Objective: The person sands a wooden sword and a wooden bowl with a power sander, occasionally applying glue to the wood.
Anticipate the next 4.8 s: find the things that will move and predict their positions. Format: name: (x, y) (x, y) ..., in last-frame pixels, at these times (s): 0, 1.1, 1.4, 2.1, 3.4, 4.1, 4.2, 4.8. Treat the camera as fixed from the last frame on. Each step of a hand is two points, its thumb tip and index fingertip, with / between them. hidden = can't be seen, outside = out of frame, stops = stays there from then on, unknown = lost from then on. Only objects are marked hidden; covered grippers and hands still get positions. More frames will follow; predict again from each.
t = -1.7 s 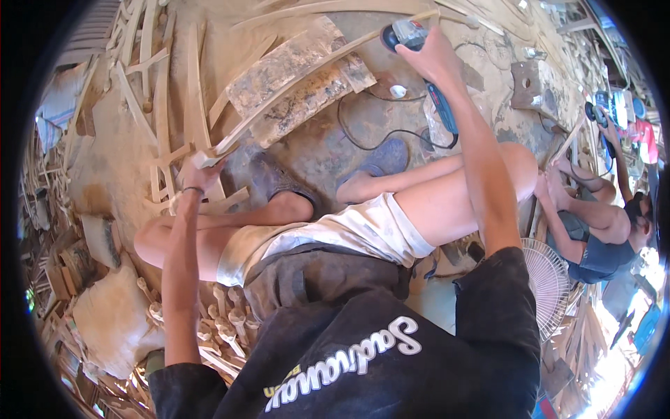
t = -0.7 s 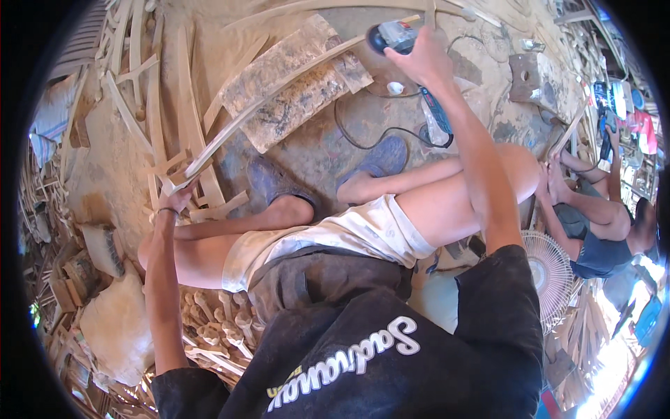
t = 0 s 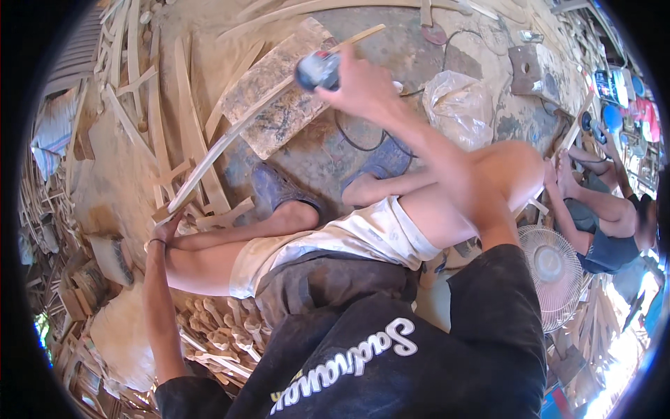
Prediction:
long curved wooden sword: (232, 133) (223, 137) (222, 139) (237, 132) (226, 138) (261, 106) (272, 107) (298, 103)
blue angle grinder sander: (356, 92) (368, 85) (406, 78) (432, 76) (422, 78) (437, 74) (432, 81) (294, 166)
left hand: (182, 211)/(176, 204) (165, 219)/(159, 211) (167, 219)/(161, 212) (174, 212)/(169, 204) (166, 218)/(162, 208) (199, 199)/(186, 189) (217, 182)/(201, 171) (243, 179)/(236, 173)
right hand: (321, 93)/(349, 61) (330, 83)/(361, 56) (365, 60)/(400, 39) (396, 45)/(432, 33) (387, 45)/(406, 62) (422, 30)/(434, 39) (411, 41)/(429, 38) (264, 174)/(255, 130)

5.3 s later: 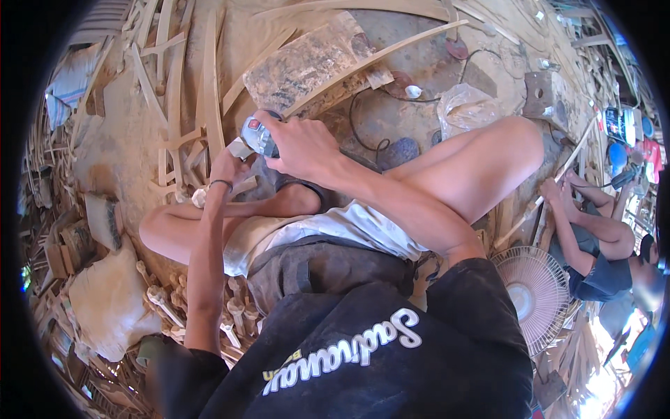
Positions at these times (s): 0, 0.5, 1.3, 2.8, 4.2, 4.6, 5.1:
long curved wooden sword: (310, 96) (310, 96) (302, 102) (307, 100) (283, 104) (253, 118) (256, 114)
blue angle grinder sander: (295, 157) (298, 158) (344, 126) (446, 87) (467, 94) (380, 103) (454, 98)
left hand: (254, 156)/(247, 146) (252, 157)/(247, 147) (253, 155)/(251, 143) (250, 153)/(247, 147) (206, 166)/(203, 158) (177, 190)/(172, 179) (175, 183)/(171, 174)
right hand: (270, 161)/(264, 119) (273, 161)/(267, 120) (319, 129)/(320, 88) (420, 62)/(445, 42) (445, 66)/(472, 56) (352, 101)/(371, 69) (432, 70)/(458, 56)

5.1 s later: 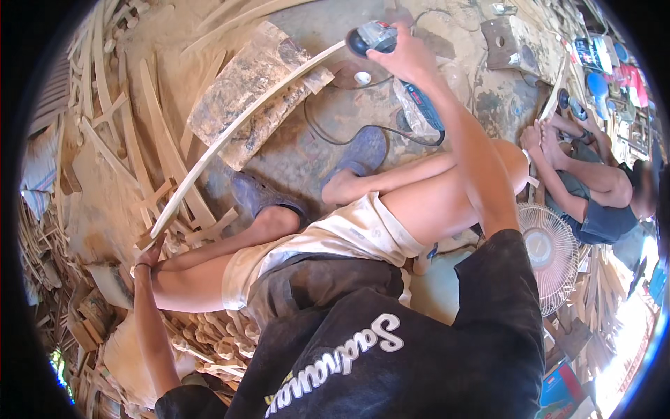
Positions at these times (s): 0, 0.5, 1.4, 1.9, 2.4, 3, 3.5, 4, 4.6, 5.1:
long curved wooden sword: (217, 145) (208, 148) (203, 158) (210, 153) (223, 151) (239, 139) (268, 132) (269, 129) (267, 124) (235, 132)
blue angle grinder sander: (404, 75) (362, 86) (395, 84) (402, 84) (411, 79) (410, 91) (398, 110) (382, 112) (391, 132) (426, 100)
left hand: (163, 236)/(158, 227) (154, 244)/(147, 235) (154, 241)/(149, 232) (155, 239)/(150, 229) (162, 244)/(149, 230) (209, 207)/(179, 190) (235, 194)/(225, 188) (236, 193)/(227, 188) (240, 189)/(234, 184) (199, 182)/(194, 176)
right hand: (372, 54)/(397, 29) (330, 86)/(348, 53) (360, 63)/(387, 42) (369, 56)/(390, 47) (391, 40)/(402, 48) (417, 42)/(403, 59) (413, 60)/(391, 77) (396, 63)/(368, 76) (407, 80)/(391, 95) (395, 71)/(426, 41)

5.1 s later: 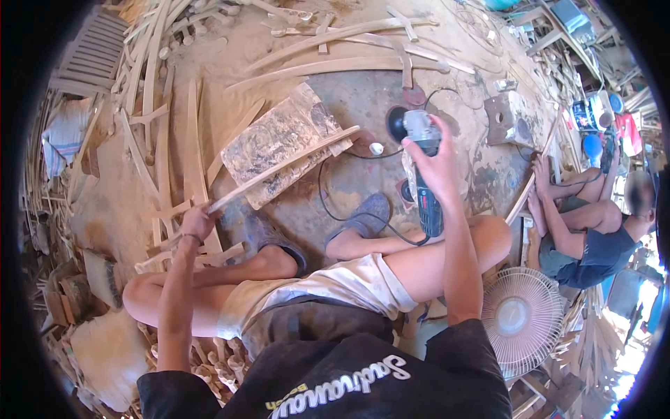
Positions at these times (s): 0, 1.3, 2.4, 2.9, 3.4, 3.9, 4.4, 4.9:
long curved wooden sword: (260, 177) (264, 186) (263, 176) (268, 185) (269, 175) (276, 177) (279, 180) (281, 184)
blue angle grinder sander: (426, 171) (394, 165) (411, 160) (429, 168) (425, 167) (425, 161) (359, 173) (393, 143)
left hand: (219, 212)/(215, 205) (216, 221)/(216, 215) (224, 221)/(218, 215) (222, 223)/(218, 219) (243, 225)/(234, 210) (243, 220)/(241, 206) (242, 226)/(241, 220) (243, 228)/(242, 223)
right hand: (404, 144)/(431, 120) (371, 149)/(388, 121) (397, 129)/(414, 120) (426, 130)/(444, 122) (421, 131)/(440, 123) (410, 131)/(433, 113) (332, 174)/(334, 138) (368, 128)/(381, 102)

